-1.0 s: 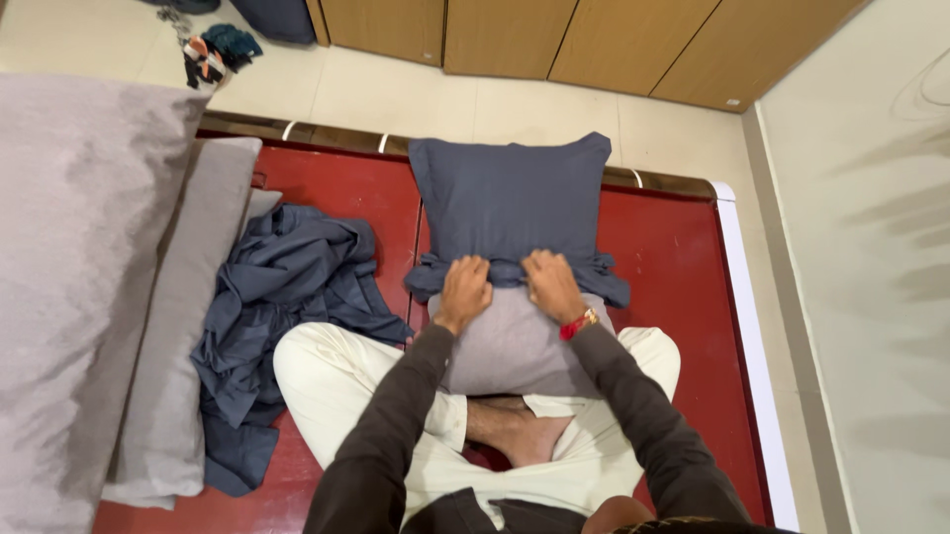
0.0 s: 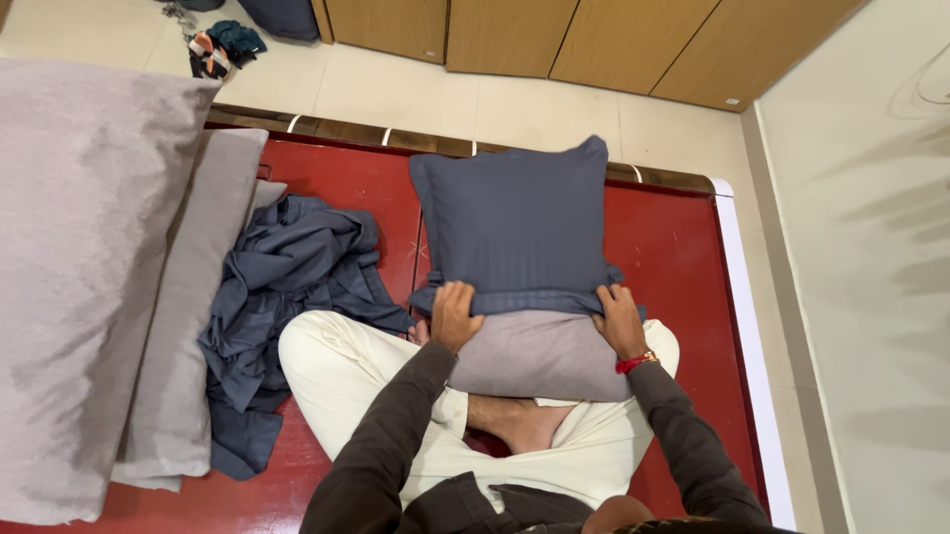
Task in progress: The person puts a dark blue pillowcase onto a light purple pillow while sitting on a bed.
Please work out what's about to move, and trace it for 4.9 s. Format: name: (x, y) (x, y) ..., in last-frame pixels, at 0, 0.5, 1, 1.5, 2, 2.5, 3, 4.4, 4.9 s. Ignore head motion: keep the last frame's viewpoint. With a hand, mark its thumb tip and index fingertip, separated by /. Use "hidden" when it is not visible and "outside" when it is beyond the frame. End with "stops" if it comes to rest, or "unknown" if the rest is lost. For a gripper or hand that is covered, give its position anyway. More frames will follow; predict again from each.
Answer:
dark blue pillowcase: (517, 230) (509, 154) (534, 192) (547, 187) (534, 190) (536, 199) (536, 205) (519, 177) (557, 94)
light purple pillow: (534, 353) (538, 276) (513, 306) (524, 304) (521, 312) (522, 324) (517, 327) (510, 297) (536, 237)
left hand: (480, 311)/(470, 291) (471, 245)/(493, 196) (541, 313)/(549, 283) (462, 286)/(455, 265) (462, 276)/(446, 264) (467, 283)/(470, 260) (465, 257)/(446, 236) (484, 276)/(474, 250) (596, 247)/(602, 198)
right hand: (595, 315)/(599, 293) (591, 279)/(592, 267) (498, 384)/(490, 368) (483, 235)/(477, 216) (534, 254)/(527, 231) (592, 268)/(585, 248) (598, 296)/(599, 272) (562, 292)/(580, 269) (520, 276)/(518, 259)

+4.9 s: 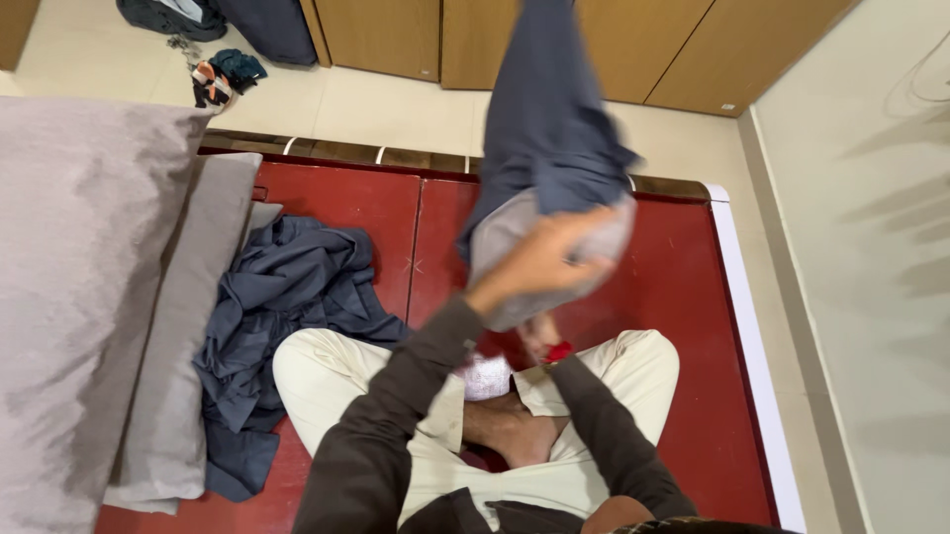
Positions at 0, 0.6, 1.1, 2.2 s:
dark blue pillowcase: (546, 119) (498, 165) (509, 182) (511, 195)
light purple pillow: (534, 260) (472, 274) (494, 307) (544, 307)
left hand: (591, 270)/(595, 220) (452, 285)/(434, 260) (466, 303)/(443, 274) (473, 323)/(451, 299)
right hand: (522, 297)/(520, 280) (505, 250)/(508, 221) (483, 267)/(479, 242) (445, 303)/(438, 281)

